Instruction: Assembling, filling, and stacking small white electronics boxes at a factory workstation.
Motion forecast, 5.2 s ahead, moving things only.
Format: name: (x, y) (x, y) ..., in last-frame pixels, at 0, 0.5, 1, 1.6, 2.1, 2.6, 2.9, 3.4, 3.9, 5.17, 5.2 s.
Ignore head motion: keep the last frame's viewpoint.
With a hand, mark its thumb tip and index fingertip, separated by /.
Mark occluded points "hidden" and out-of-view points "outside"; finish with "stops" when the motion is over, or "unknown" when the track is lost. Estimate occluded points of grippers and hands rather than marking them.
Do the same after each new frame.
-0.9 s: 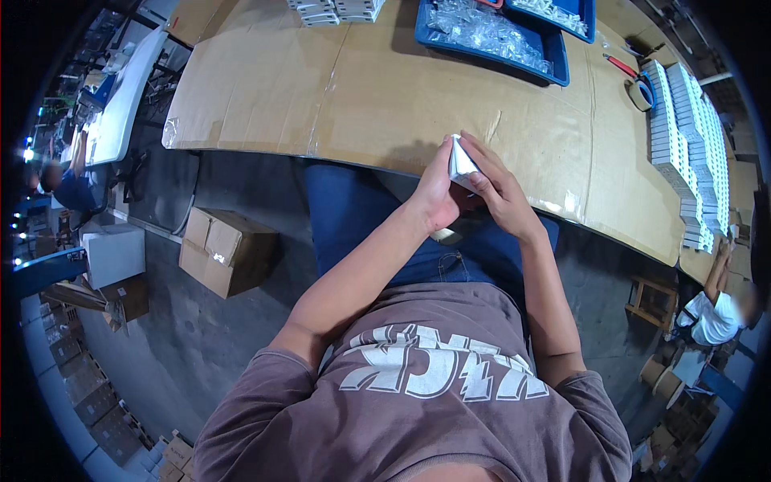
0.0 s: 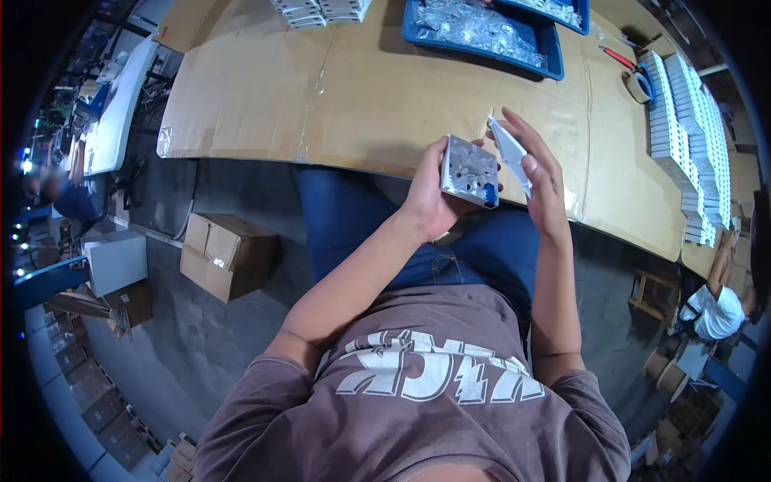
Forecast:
small white box base with bagged parts: (470, 171) (468, 172) (466, 173) (455, 175) (455, 179) (450, 177) (450, 172) (470, 167) (475, 168) (459, 172) (459, 172)
small white box lid: (510, 154) (488, 149) (471, 144) (458, 160) (461, 172) (458, 172) (458, 170) (474, 164) (473, 180) (457, 182) (458, 182)
left hand: (443, 139)/(483, 144) (442, 141)/(481, 150) (440, 141)/(477, 146) (435, 144)/(469, 150) (443, 148)/(474, 157) (437, 147)/(465, 156) (438, 143)/(467, 152) (473, 163)/(472, 151) (468, 188)/(468, 161) (453, 183)/(452, 158) (454, 184)/(451, 158)
right hand: (519, 157)/(501, 122) (503, 146)/(477, 126) (483, 153)/(465, 133) (463, 167)/(450, 146) (464, 177)/(455, 152) (458, 186)/(453, 152) (458, 190)/(454, 149) (485, 174)/(486, 156) (490, 183)/(492, 164) (468, 195)/(475, 167) (467, 195)/(474, 167)

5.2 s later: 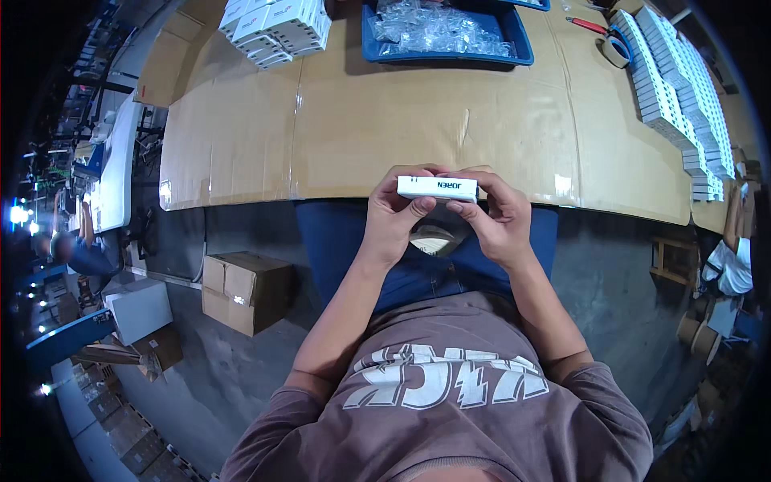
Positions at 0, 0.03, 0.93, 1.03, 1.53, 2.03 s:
small white box base with bagged parts: (437, 187) (438, 187) (436, 191) (437, 191) (440, 194) (450, 170)
left hand: (433, 199)/(428, 174) (433, 199)/(428, 174) (431, 214)/(422, 175) (431, 215)/(423, 175) (420, 215)/(421, 180) (390, 167)/(430, 165)
right hand: (450, 208)/(453, 178) (450, 208)/(452, 178) (443, 217)/(444, 184) (443, 217)/(445, 185) (449, 218)/(448, 186) (462, 189)/(463, 164)

